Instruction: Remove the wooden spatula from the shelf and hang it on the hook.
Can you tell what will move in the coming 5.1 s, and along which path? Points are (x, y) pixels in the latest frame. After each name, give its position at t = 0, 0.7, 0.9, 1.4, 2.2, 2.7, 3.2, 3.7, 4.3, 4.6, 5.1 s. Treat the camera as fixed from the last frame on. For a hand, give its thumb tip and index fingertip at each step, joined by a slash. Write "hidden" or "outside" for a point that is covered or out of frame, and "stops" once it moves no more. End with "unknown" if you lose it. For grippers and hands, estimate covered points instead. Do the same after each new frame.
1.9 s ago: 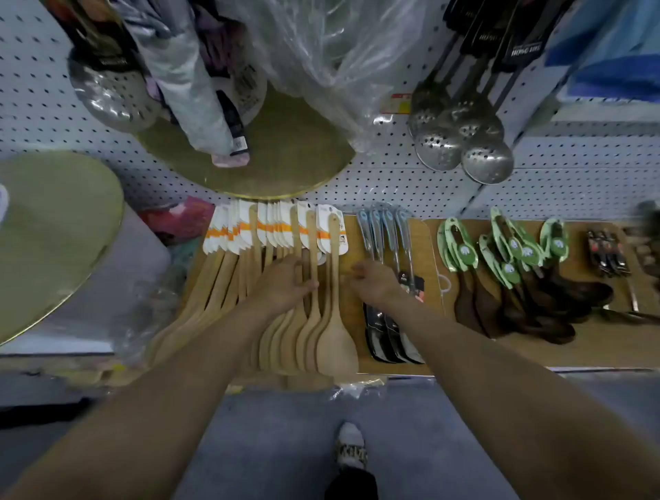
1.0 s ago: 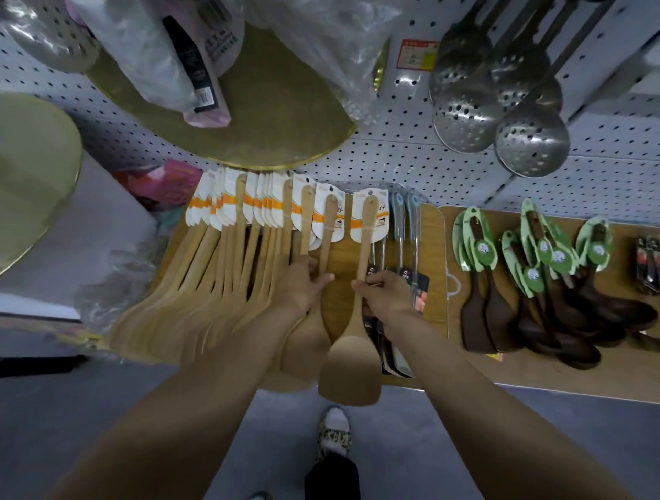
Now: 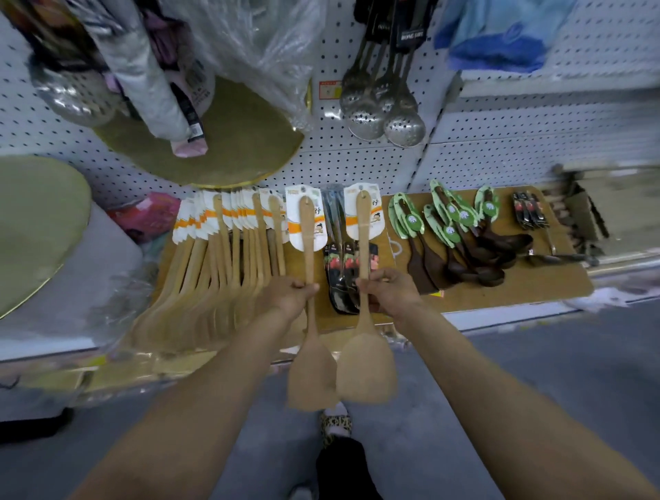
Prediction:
wooden spatula with white-orange card: (364, 294) outside outside outside outside outside outside outside outside outside outside
wooden spatula with white-orange card: (310, 297) (577, 312) outside outside outside outside outside outside outside outside outside
left hand: (318, 281)/(310, 296) (575, 311)/(563, 313) outside outside outside outside outside outside outside outside outside
right hand: (354, 283)/(369, 283) (648, 330)/(659, 329) outside outside outside outside outside outside outside outside outside

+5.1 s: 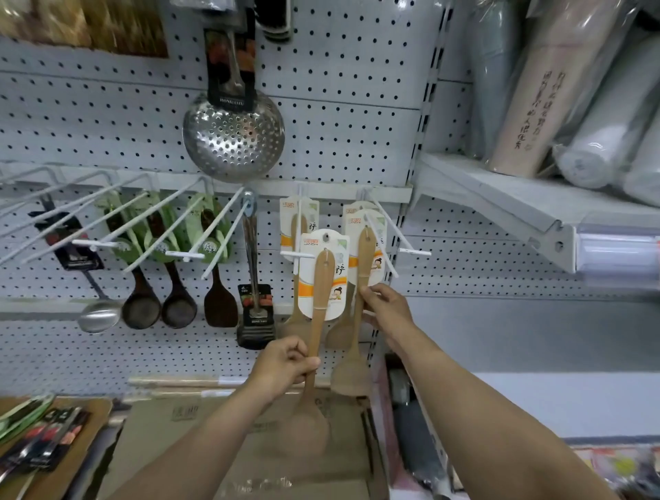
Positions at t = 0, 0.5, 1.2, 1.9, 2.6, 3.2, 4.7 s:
wooden spatula with white-orange card: (359, 304) (368, 284) hidden hidden hidden hidden hidden
wooden spatula with white-orange card: (315, 340) (330, 385) (375, 399) (364, 327) (359, 312) (360, 311) hidden
left hand: (319, 361)/(306, 362) (333, 410)/(321, 413) (377, 422)/(362, 423) (362, 349)/(358, 351) (357, 336)/(354, 335) (282, 365)/(272, 315) unknown
right hand: (359, 288)/(358, 295) (378, 286)/(364, 286) (410, 283)/(415, 286) (387, 240)/(387, 240) (383, 236)/(380, 235) (354, 329)/(348, 286) unknown

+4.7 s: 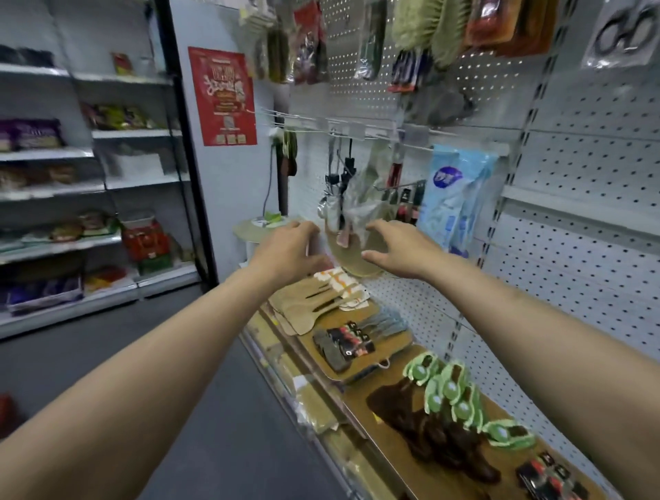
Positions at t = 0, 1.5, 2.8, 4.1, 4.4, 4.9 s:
wooden spatula with white-orange card: hidden (325, 312) (341, 320) outside hidden hidden
wooden spatula with white-orange card: hidden (320, 294) (325, 311) (552, 472) outside hidden
left hand: (329, 260)/(318, 233) (321, 292)/(319, 292) (332, 310)/(329, 306) (545, 487)/(542, 465) outside unknown
right hand: (361, 253)/(367, 226) (328, 305)/(327, 309) (344, 312)/(347, 317) outside unknown

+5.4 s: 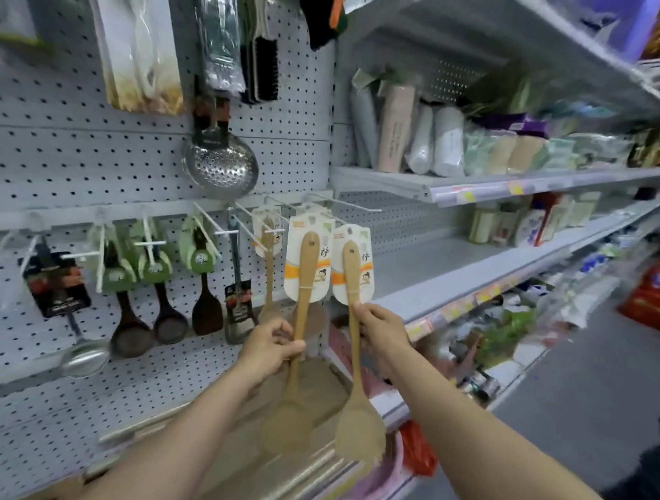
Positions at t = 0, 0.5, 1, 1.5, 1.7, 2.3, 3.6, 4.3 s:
wooden spatula with white-orange card: (356, 340) (379, 313) (375, 310) (343, 283) (338, 281) hidden hidden hidden
wooden spatula with white-orange card: (300, 330) (343, 323) (343, 321) (329, 307) (326, 307) (352, 306) (341, 282) (341, 268)
left hand: (303, 348)/(292, 344) (348, 337)/(341, 336) (348, 333)/(343, 332) (334, 320)/(328, 320) (329, 319)/(325, 319) (353, 325)/(347, 324) (341, 301)/(337, 300) (329, 296)/(310, 278)
right hand: (355, 304)/(349, 314) (371, 283)/(369, 297) (368, 285)/(366, 295) (338, 267)/(336, 273) (334, 267)/(332, 272) (358, 241)/(351, 248) (343, 231)/(341, 231) (349, 261)/(349, 248)

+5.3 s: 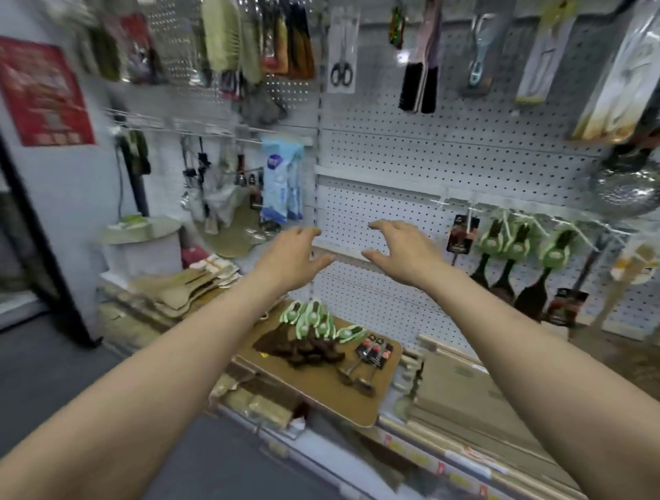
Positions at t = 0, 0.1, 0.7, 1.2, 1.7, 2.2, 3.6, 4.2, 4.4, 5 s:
wooden spatula with white-orange card: hidden hidden hidden hidden (190, 275) (198, 281) (216, 283) (220, 280) (237, 289) (382, 341)
wooden spatula with white-orange card: hidden hidden hidden hidden (183, 266) (192, 276) (215, 283) (214, 283) (228, 290) (358, 330)
left hand: (333, 255)/(317, 228) (292, 249)/(278, 225) (145, 199)/(138, 183) (155, 226)/(154, 217) (180, 264)/(182, 262) (189, 275)/(191, 274) (216, 283)/(214, 287) (215, 282)/(212, 284) (233, 288)/(229, 290) (355, 336)/(347, 334)
right hand: (362, 249)/(370, 223) (319, 244)/(328, 219) (168, 199)/(175, 184) (170, 226)/(180, 220) (196, 271)/(198, 276) (202, 278)/(203, 278) (218, 281)/(224, 283) (228, 278)/(231, 280) (246, 285)/(249, 289) (395, 339)/(396, 344)

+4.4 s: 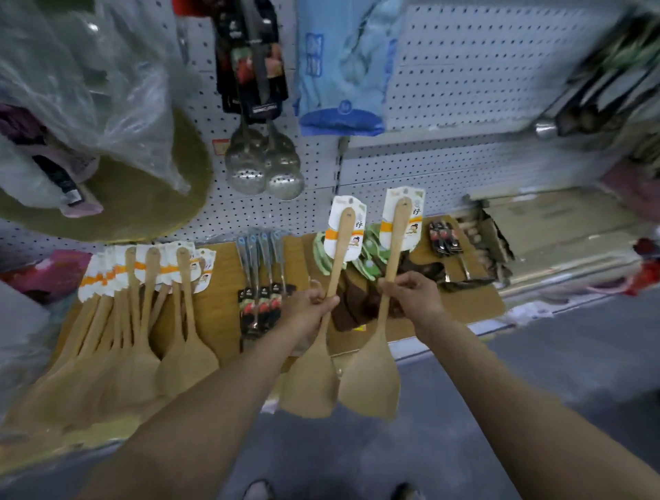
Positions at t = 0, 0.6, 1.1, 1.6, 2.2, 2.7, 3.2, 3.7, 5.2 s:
wooden spatula with white-orange card: (385, 303) outside outside outside outside outside hidden hidden hidden
wooden spatula with white-orange card: (327, 307) (632, 255) outside outside outside outside outside outside outside
left hand: (337, 299)/(333, 306) (637, 266)/(637, 270) outside outside outside outside outside outside outside
right hand: (379, 284)/(393, 288) outside outside outside outside outside outside outside outside

